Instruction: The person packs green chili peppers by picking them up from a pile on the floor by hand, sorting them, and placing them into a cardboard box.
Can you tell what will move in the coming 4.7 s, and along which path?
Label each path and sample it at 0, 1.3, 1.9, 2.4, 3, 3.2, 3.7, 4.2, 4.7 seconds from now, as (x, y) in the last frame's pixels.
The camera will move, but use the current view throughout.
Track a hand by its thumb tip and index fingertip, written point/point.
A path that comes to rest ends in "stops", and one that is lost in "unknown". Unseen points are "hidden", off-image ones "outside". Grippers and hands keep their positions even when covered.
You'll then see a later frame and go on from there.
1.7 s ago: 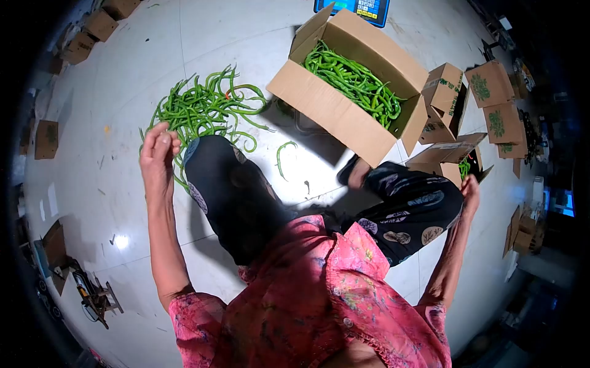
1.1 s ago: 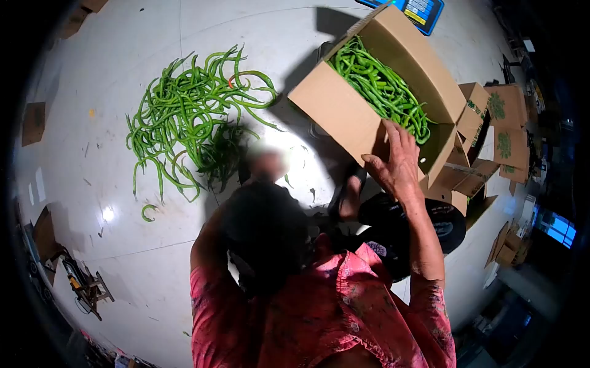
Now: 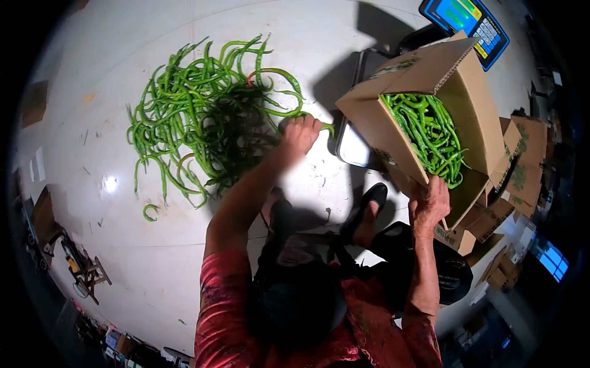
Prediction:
bunch of green chili peppers: hidden hidden (166, 153) (112, 235) (514, 267) (507, 226) (503, 189) (511, 201) (512, 226)
left hand: (312, 132)/(311, 129) (194, 116)/(192, 113) (164, 163)/(157, 150) (62, 233)/(51, 180) (556, 221)/(551, 200) (528, 179)/(521, 163) (519, 169)/(513, 146) (526, 205)/(518, 183) (533, 227)/(520, 191)
right hand: (419, 186)/(427, 182) (408, 189)/(418, 182) (418, 209)/(418, 194) (435, 277)/(442, 252) (497, 291)/(490, 278) (511, 249)/(501, 251) (499, 232)/(491, 223) (497, 230)/(501, 181) (513, 238)/(513, 204)

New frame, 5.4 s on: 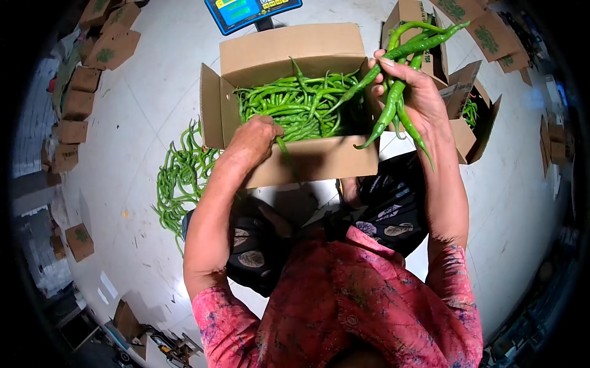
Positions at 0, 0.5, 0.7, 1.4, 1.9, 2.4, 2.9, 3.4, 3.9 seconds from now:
bunch of green chili peppers: (398, 81) (399, 87) (392, 90) (353, 104) (376, 98) (349, 104) (362, 103) (389, 91) (366, 96)
slender green chili pepper: (279, 143) (262, 69) (260, 66) hidden hidden hidden hidden hidden hidden
hooked green chili pepper: hidden hidden hidden hidden (370, 59) (328, 74) (266, 57) (295, 51) hidden
left hand: (265, 142)/(279, 132) (240, 91)/(245, 79) (236, 88)/(241, 75) (318, 123)/(316, 125) (259, 104)/(257, 101) (330, 118)/(328, 115) (276, 84)/(273, 84) (287, 81)/(283, 73) (329, 110)/(324, 99)
right hand: (387, 61)/(376, 55) (385, 70)/(377, 64) (370, 81)/(364, 74) (330, 111)/(326, 100) (370, 77)/(351, 67) (337, 100)/(328, 89) (348, 84)/(338, 90) (378, 71)/(369, 72) (343, 95)/(341, 88)

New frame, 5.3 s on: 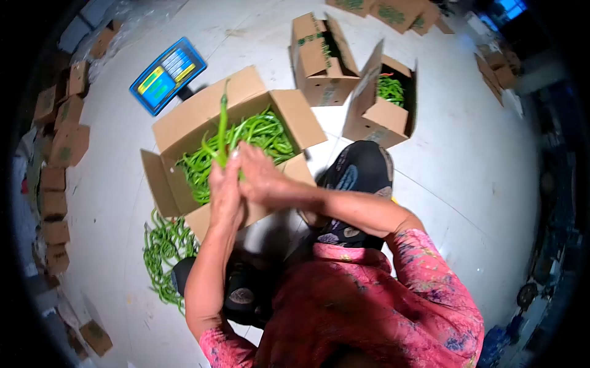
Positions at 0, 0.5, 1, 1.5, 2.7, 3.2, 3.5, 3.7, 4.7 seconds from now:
bunch of green chili peppers: (224, 147) (199, 168) (207, 167) (206, 169) (212, 164) (209, 166) (199, 158) (188, 171) (212, 125)
left hand: (236, 152)/(233, 143) (199, 159)/(201, 151) (207, 158)/(207, 152) (207, 157)/(208, 153) (214, 155)/(208, 146) (211, 156)/(208, 148) (209, 157)/(205, 148) (193, 170)/(195, 156) (131, 176)/(129, 165)
right hand: (232, 180)/(235, 149) (390, 223)/(388, 220) (381, 260)/(381, 261) (380, 258)/(381, 257) (384, 236)/(387, 236) (344, 270)/(351, 258) (313, 261)/(322, 254) (246, 223)/(245, 205) (199, 112)/(198, 113)

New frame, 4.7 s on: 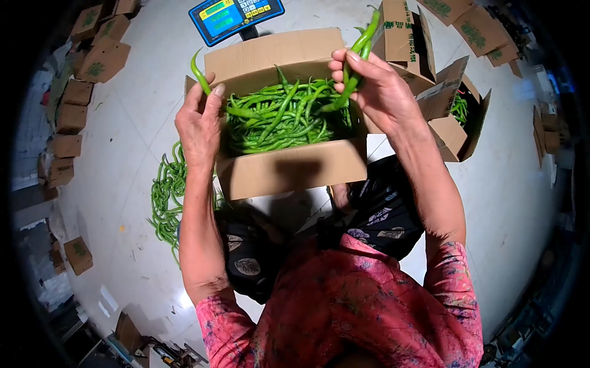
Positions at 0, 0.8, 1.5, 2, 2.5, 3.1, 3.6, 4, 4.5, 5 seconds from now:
bunch of green chili peppers: (353, 69) (297, 101) hidden hidden hidden hidden hidden hidden hidden hidden
long curved green chili pepper: hidden (301, 106) (376, 79) (339, 90) (268, 61) (294, 83) (296, 85) (296, 78) (308, 75) (310, 78)
left hand: (220, 88)/(213, 78) (294, 105)/(292, 104) (258, 99)/(257, 87) (324, 134)/(323, 109) (266, 100)/(265, 96) (281, 113)/(281, 104) (282, 107)/(282, 97) (281, 98)/(276, 94) (290, 79)/(290, 67) (289, 103)/(289, 94)
right hand: (351, 55)/(336, 53) (295, 130)/(288, 125) (378, 54)/(360, 54) (347, 70)/(328, 73) (306, 193)/(269, 183) outside/(381, 365) (359, 326)/(351, 318) (355, 307)/(321, 313) (302, 237)/(286, 226) (309, 216)/(292, 209)

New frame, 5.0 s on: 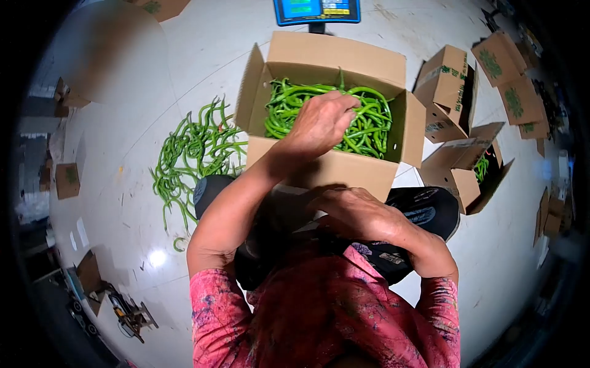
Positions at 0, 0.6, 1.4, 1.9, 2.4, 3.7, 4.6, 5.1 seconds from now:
bunch of green chili peppers: hidden hidden hidden hidden hidden (193, 162) (96, 179) (43, 150)
left hand: (352, 113)/(353, 105) (175, 115)/(184, 108) (210, 205)/(208, 201) (207, 193)/(198, 184) (211, 186)/(205, 179) (206, 165)/(198, 161) (87, 171)/(91, 167) unknown
right hand: (331, 220)/(317, 209) (318, 216)/(308, 203) (320, 172)/(312, 161) (317, 183)/(312, 174) (312, 188)/(304, 183) (311, 206)/(294, 192) (268, 210)/(264, 197) (243, 217)/(218, 156)

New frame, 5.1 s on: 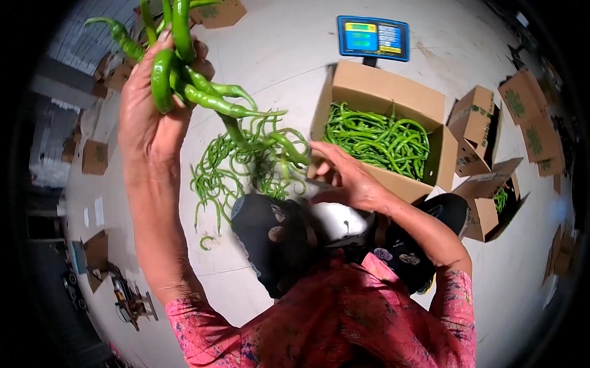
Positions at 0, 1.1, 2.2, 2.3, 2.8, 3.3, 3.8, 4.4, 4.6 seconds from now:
bunch of green chili peppers: (180, 74) (309, 88) (357, 112) (363, 110) (394, 133) (431, 125) (457, 147) (459, 133) (462, 135)
left hand: (162, 44)/(189, 23) (310, 74)/(307, 68) (360, 98)/(358, 89) (365, 100)/(364, 91) (398, 107)/(397, 110) (385, 126)/(385, 121) (342, 227)/(341, 226) (348, 227)/(350, 224) (361, 225)/(364, 220)
right hand: (318, 197)/(311, 143) (379, 126)/(377, 126) (380, 137)/(387, 109) (386, 140)/(369, 124) (387, 131)/(371, 133) (432, 112)/(424, 108) (466, 116)/(458, 103) (469, 116)/(462, 107) (471, 115)/(465, 108)

